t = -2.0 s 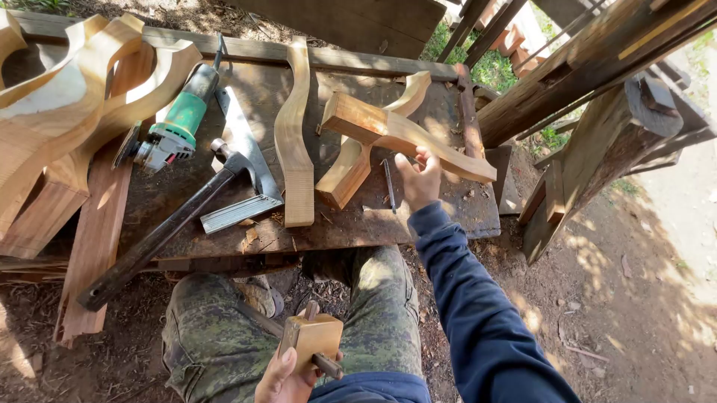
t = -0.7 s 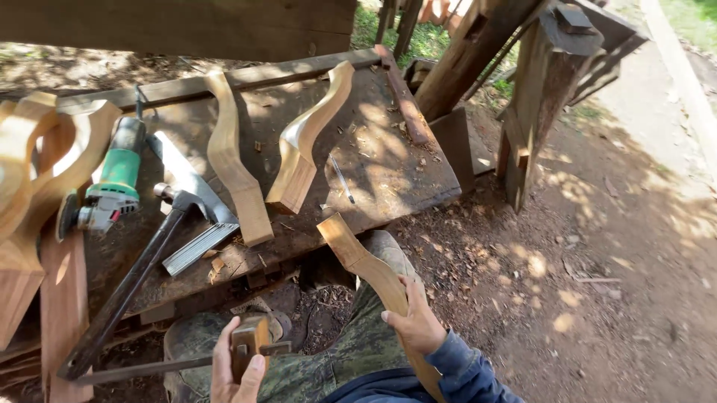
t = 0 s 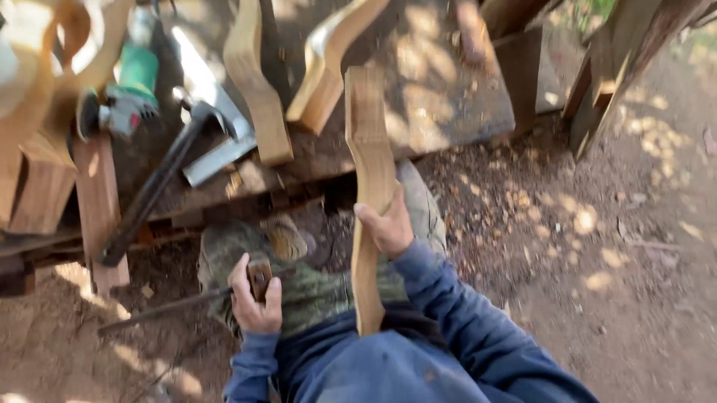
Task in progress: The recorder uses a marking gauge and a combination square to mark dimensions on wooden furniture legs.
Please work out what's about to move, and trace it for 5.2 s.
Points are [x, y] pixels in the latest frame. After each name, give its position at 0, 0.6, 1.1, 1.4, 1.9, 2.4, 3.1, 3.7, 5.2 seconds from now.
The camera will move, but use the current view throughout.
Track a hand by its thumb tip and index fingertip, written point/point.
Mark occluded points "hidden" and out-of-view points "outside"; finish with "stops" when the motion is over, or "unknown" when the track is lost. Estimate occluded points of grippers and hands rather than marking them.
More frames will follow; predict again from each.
curved wooden furniture leg: [374, 193] [357, 202] stops
wooden marking gauge: [259, 280] [257, 273] [324, 275] [338, 256] [355, 235] [302, 180] [304, 180] [300, 180] [274, 192]
left hand: [275, 280]/[243, 257] [279, 284]/[236, 257] [323, 308]/[303, 251] [336, 283]/[321, 232] [336, 274]/[313, 239] [297, 197]/[289, 191] [300, 203]/[291, 193] [299, 203]/[290, 193] [289, 227]/[283, 214]
right hand: [358, 212]/[375, 182] [367, 243]/[385, 208] [354, 271]/[329, 255] [387, 291]/[349, 221] [367, 239]/[346, 212] [340, 234]/[328, 211] [342, 228]/[333, 208] [342, 229]/[333, 210] [337, 259]/[319, 236]

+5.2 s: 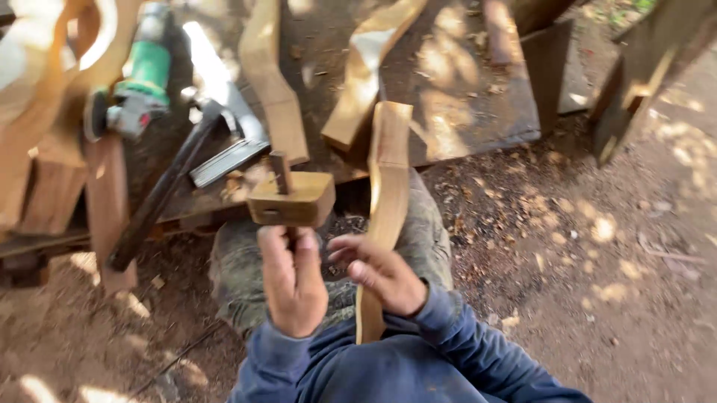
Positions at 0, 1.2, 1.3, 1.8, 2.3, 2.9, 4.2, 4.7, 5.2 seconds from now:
wooden marking gauge: [291, 199] [440, 184] [426, 201] [421, 239] [424, 246] [422, 245] [449, 259] [453, 255] [453, 251]
metal try square: [243, 118] [243, 118] [243, 118] [243, 118] [243, 118] [243, 118] [247, 114] [228, 133] [236, 142]
left hand: [306, 236]/[300, 222] [427, 196]/[425, 165] [426, 217]/[426, 183] [414, 245]/[416, 216] [419, 253]/[425, 235] [428, 258]/[420, 228] [257, 151]/[237, 143] [245, 171]/[222, 166] [258, 177]/[263, 152]
right hand: [353, 268]/[335, 243] [474, 236]/[472, 251] [458, 249]/[466, 259] [443, 262]/[446, 246] [438, 264]/[443, 253] [433, 263]/[439, 254] [472, 289]/[441, 246] [441, 282]/[447, 247] [448, 261]/[441, 254]

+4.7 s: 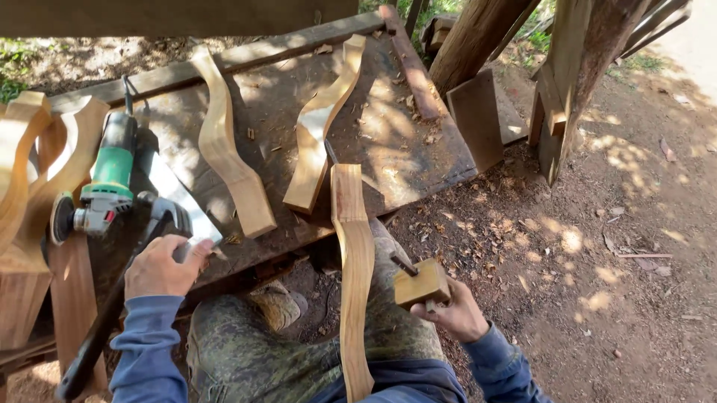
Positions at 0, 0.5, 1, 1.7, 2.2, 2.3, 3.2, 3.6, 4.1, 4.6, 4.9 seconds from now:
wooden marking gauge: [421, 284] [418, 281] [411, 287] [410, 284] [487, 185] [486, 177] [489, 166] [419, 209] [403, 227] [402, 228] [429, 202]
metal try square: [188, 213] [189, 222] [309, 285] [313, 291] [276, 245] [279, 250] [274, 256] [280, 265] [311, 273] [318, 275] [300, 255]
left hand: [209, 244]/[187, 243] [211, 253]/[217, 227] [295, 318]/[300, 277] [303, 322]/[310, 282] [277, 286]/[255, 253] [282, 289]/[259, 258] [284, 288]/[261, 261] [284, 295]/[261, 262] [310, 303]/[305, 264] [313, 307]/[309, 268] [298, 293]/[281, 260]
right hand: [413, 313]/[416, 278] [414, 292]/[409, 286] [404, 302]/[420, 291] [399, 301]/[420, 292] [502, 188]/[475, 168] [503, 177]/[471, 153] [507, 175]/[477, 146] [418, 221]/[414, 184] [397, 241]/[402, 208] [396, 243]/[401, 208] [422, 203]/[415, 180]

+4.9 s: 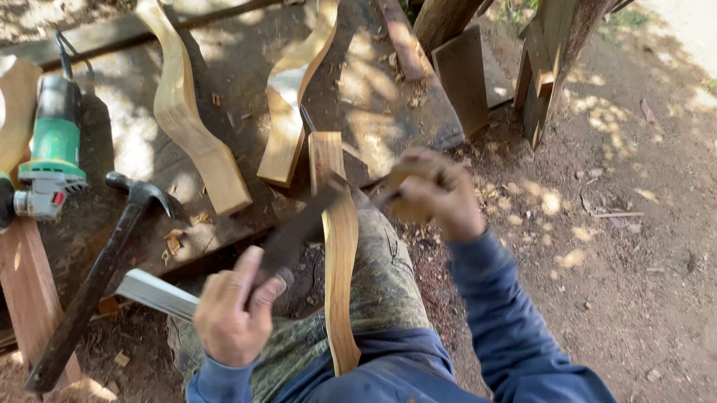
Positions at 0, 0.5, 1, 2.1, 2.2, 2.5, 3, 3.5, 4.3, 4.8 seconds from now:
wooden marking gauge: [417, 185] [470, 131] [409, 195] [388, 216] [387, 215] [386, 217] [389, 246] [391, 248] [372, 279] [376, 289]
metal try square: [278, 252] [255, 264] [284, 265] [300, 274] [300, 275] [299, 275] [301, 288] [303, 291] [309, 289] [307, 260]
left hand: [278, 287]/[257, 252] [265, 284]/[236, 255] [278, 288]/[254, 252] [296, 300]/[291, 258] [296, 301]/[290, 259] [294, 301]/[290, 260] [292, 312]/[296, 271] [293, 314]/[298, 273] [331, 288]/[332, 286] [325, 289]/[330, 287]
right hand: [411, 187]/[402, 160] [491, 124]/[476, 90] [399, 189]/[396, 172] [370, 221]/[383, 193] [368, 221]/[382, 194] [366, 225]/[380, 198] [371, 246]/[386, 234] [375, 249]/[386, 239] [364, 274]/[369, 247] [380, 336]/[378, 272]

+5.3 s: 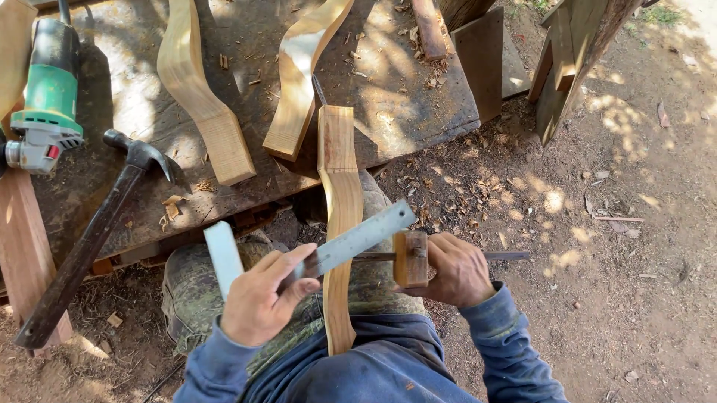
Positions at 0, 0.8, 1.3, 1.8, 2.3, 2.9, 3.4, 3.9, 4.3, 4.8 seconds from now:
metal try square: [314, 262] [298, 258] stops
left hand: [314, 285]/[309, 246] [295, 278]/[295, 241] stops
right hand: [395, 291]/[409, 241] [399, 291]/[423, 252] [397, 292]/[417, 249] [396, 293]/[410, 246] stops

